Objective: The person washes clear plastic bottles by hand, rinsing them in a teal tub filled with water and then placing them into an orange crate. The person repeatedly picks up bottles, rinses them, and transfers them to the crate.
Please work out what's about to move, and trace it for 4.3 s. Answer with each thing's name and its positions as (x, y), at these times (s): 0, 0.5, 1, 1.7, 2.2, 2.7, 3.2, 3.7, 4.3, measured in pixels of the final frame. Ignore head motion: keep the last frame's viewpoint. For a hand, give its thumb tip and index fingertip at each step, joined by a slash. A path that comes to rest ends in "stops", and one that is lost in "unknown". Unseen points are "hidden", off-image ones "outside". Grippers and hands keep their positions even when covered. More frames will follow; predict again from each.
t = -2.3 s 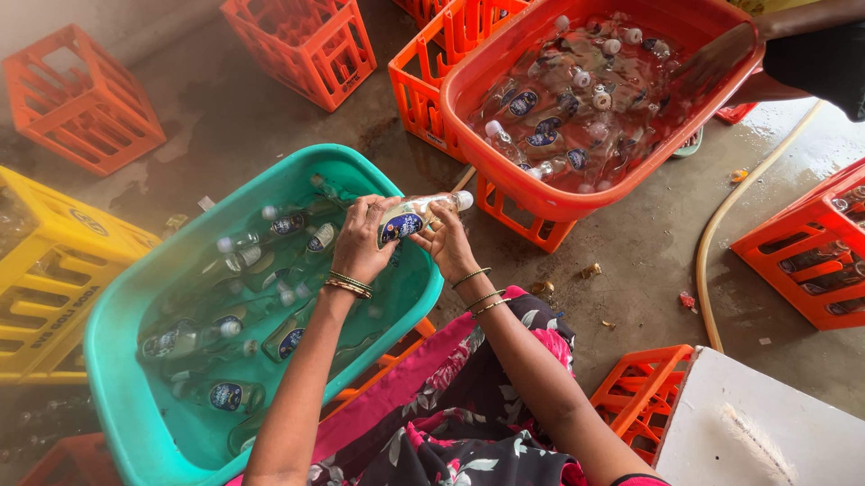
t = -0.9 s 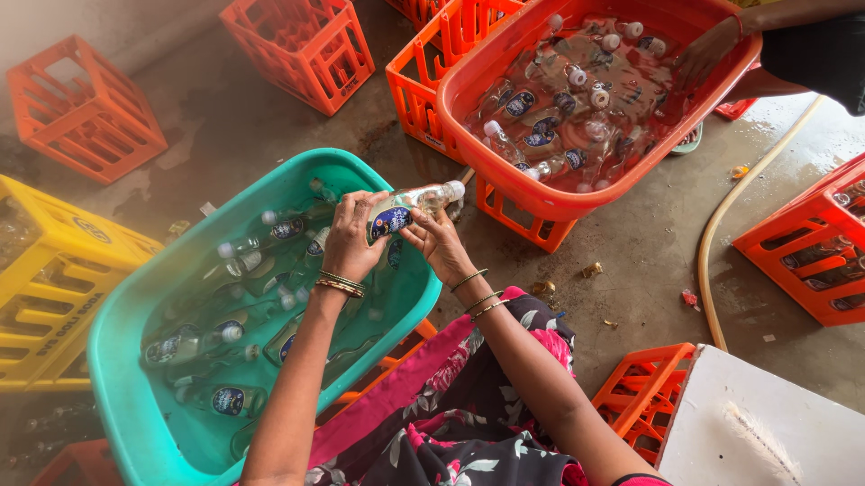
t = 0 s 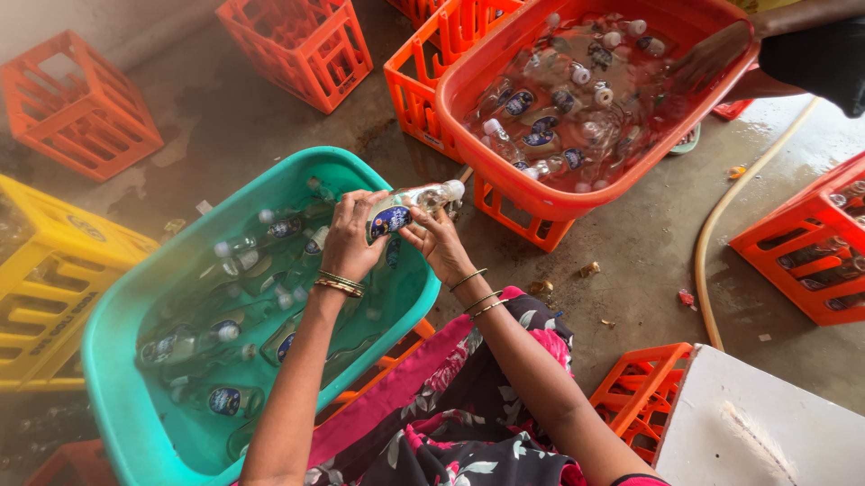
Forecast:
clear bottle with blue label and white cap: (406, 211) (407, 207) (409, 206) (319, 291) (345, 290) (350, 321) (345, 321) stops
left hand: (387, 237)/(384, 190) (390, 234)/(388, 187) (390, 233)/(390, 184) (295, 314)/(311, 296) (343, 328)/(326, 281) (345, 349)/(337, 311) (344, 345)/(330, 308) (339, 347)/(304, 308) (341, 345)/(309, 311)
right hand: (417, 211)/(417, 195) (422, 209)/(421, 193) (423, 207)/(421, 192) (358, 262)/(346, 255) (374, 247)/(374, 234) (396, 293)/(389, 283) (398, 310)/(384, 294) (367, 309)/(356, 287) (375, 319)/(370, 297)

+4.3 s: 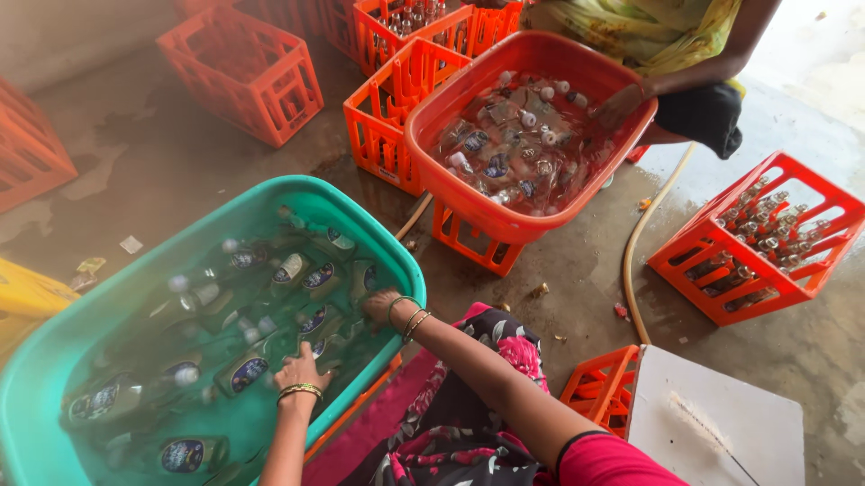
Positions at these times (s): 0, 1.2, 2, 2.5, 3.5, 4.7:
clear bottle with blue label and white cap: (335, 343) (327, 340) (326, 342) (315, 338) (294, 315) (295, 302)
left hand: (340, 369)/(304, 337) (332, 373)/(289, 347) (334, 374)/(291, 347) (334, 361)/(288, 335) (247, 307)/(248, 318) (262, 297)/(248, 304)
right hand: (373, 340)/(364, 319) (369, 333)/(367, 307) (367, 337)/(364, 313) (352, 322)/(339, 300) (351, 310)/(350, 289) (356, 303)/(354, 283)

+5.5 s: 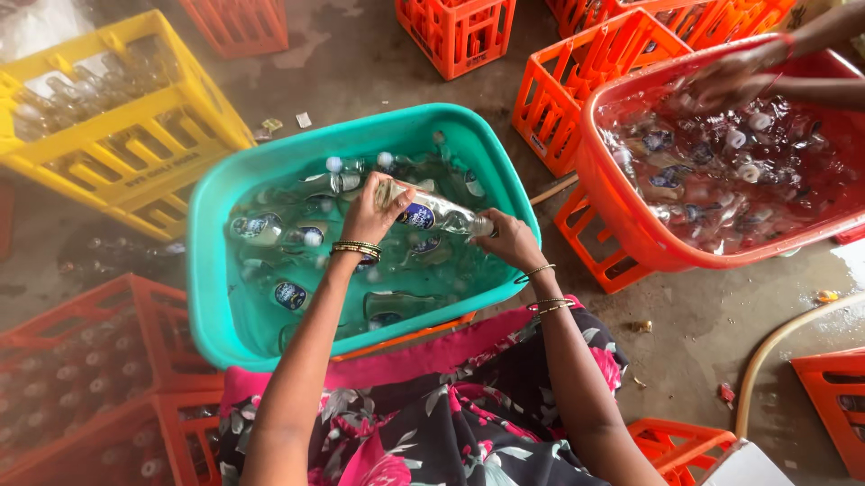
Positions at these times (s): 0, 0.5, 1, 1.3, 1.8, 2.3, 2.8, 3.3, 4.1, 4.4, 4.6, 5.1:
clear bottle with blue label and white cap: (430, 211) (431, 208) (360, 216) (283, 270) (6, 357) outside outside hidden hidden outside outside hidden
clear bottle with blue label and white cap: (266, 229) (266, 229) (266, 229) (266, 229) (266, 229) (266, 229) (266, 229) (266, 229) (277, 213) (312, 214) (356, 225) (415, 237)
left hand: (413, 194)/(393, 185) (423, 196)/(403, 176) (391, 200)/(377, 191) (345, 217)/(336, 219) (235, 257)/(216, 224) outside outside (90, 485)/(65, 481) (82, 425)/(63, 411) (246, 278)/(229, 245) (287, 246)/(295, 239) (356, 228)/(389, 253)
right hand: (473, 242)/(479, 218) (474, 242)/(480, 219) (444, 208)/(465, 193) (386, 222)/(377, 223) (266, 281)/(261, 255) (337, 312)/(316, 289) (332, 305)/(327, 301) (332, 294)/(332, 289) (245, 210)/(249, 187) (277, 173)/(293, 177) (360, 189)/(370, 195) (444, 207)/(454, 223)

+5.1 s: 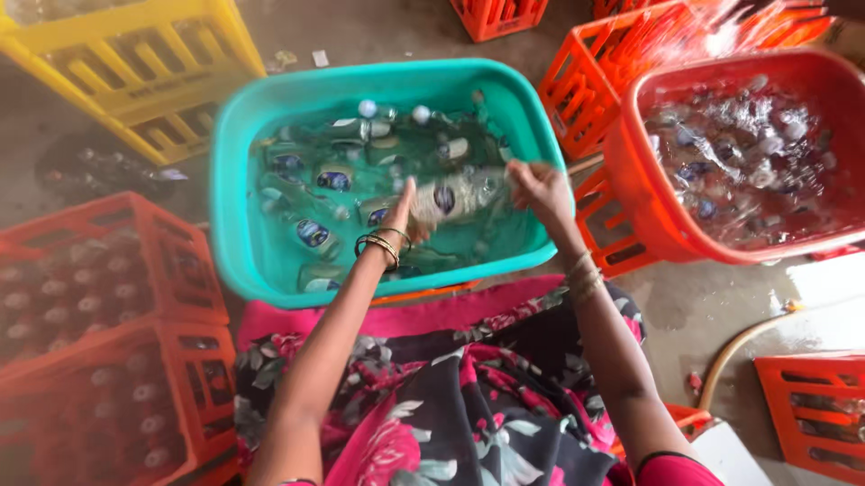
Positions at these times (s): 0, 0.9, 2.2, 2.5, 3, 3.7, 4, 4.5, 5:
clear bottle with blue label and white cap: (457, 196) (546, 173) (559, 162) (562, 160) (565, 156) stops
left hand: (413, 175)/(436, 207) (553, 166)/(529, 142) (576, 153)/(548, 134) (581, 149)/(552, 130) (588, 146)/(559, 126) (598, 147)/(568, 126) stops
right hand: (512, 166)/(514, 185) (629, 161)/(606, 167) (642, 182)/(643, 163) (642, 181)/(642, 163) (639, 181)/(634, 166) (639, 183)/(630, 171) (639, 184)/(630, 171) (643, 184)/(644, 163) (643, 183)/(641, 164)

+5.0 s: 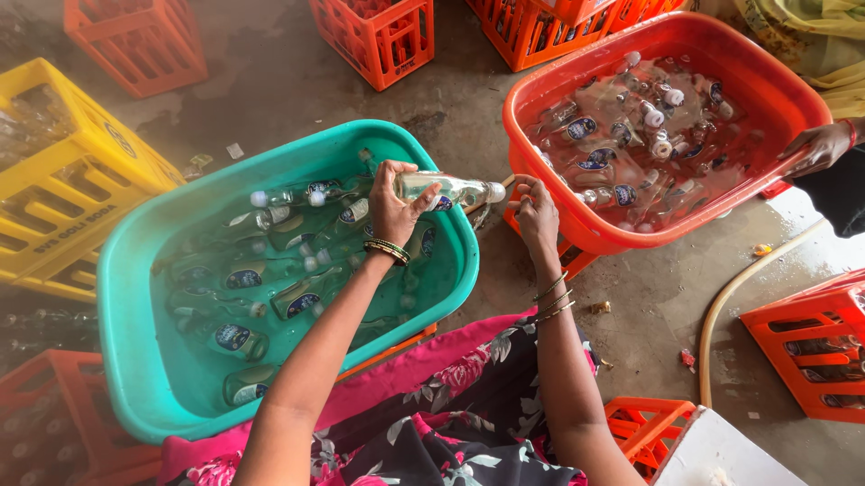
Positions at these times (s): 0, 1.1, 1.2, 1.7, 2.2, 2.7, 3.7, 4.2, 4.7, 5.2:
clear bottle with blue label and white cap: (445, 190) (442, 187) (441, 188) (441, 187) (441, 184) (443, 183) (444, 180) (445, 178) (447, 177) (450, 173)
left hand: (441, 185)/(411, 171) (436, 180)/(406, 167) (436, 180)/(406, 166) (435, 180)/(407, 166) (436, 178)/(408, 164) (440, 176)/(411, 161) (440, 174)/(410, 158) (441, 172)/(411, 157) (443, 171)/(414, 155) (449, 167)/(419, 148)

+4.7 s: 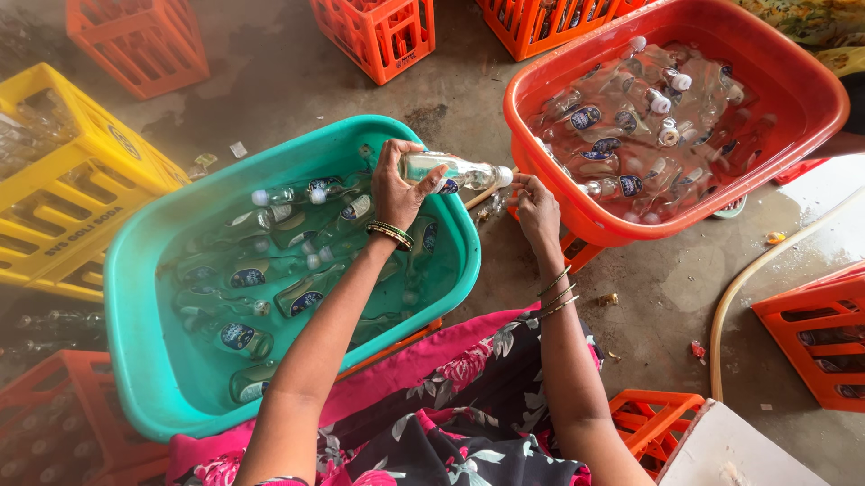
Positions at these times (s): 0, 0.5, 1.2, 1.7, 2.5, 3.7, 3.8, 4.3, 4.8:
clear bottle with blue label and white cap: (451, 173) (455, 169) (469, 165) (470, 152) (363, 272) (355, 293) (354, 294) (346, 299) (344, 300)
left hand: (448, 167)/(418, 151) (454, 162)/(423, 144) (475, 159)/(446, 135) (489, 151)/(462, 122) (352, 299)/(340, 268) (343, 308)/(327, 275) (339, 313)/(323, 280) (341, 315)/(316, 271) (341, 310)/(320, 279)
right hand: (522, 190)/(513, 180) (522, 191)/(515, 180) (521, 187)/(518, 178) (514, 192)/(516, 178) (406, 255)/(413, 238) (408, 288)/(401, 264) (407, 291)/(397, 269) (404, 286)/(389, 280) (400, 290)/(388, 279)

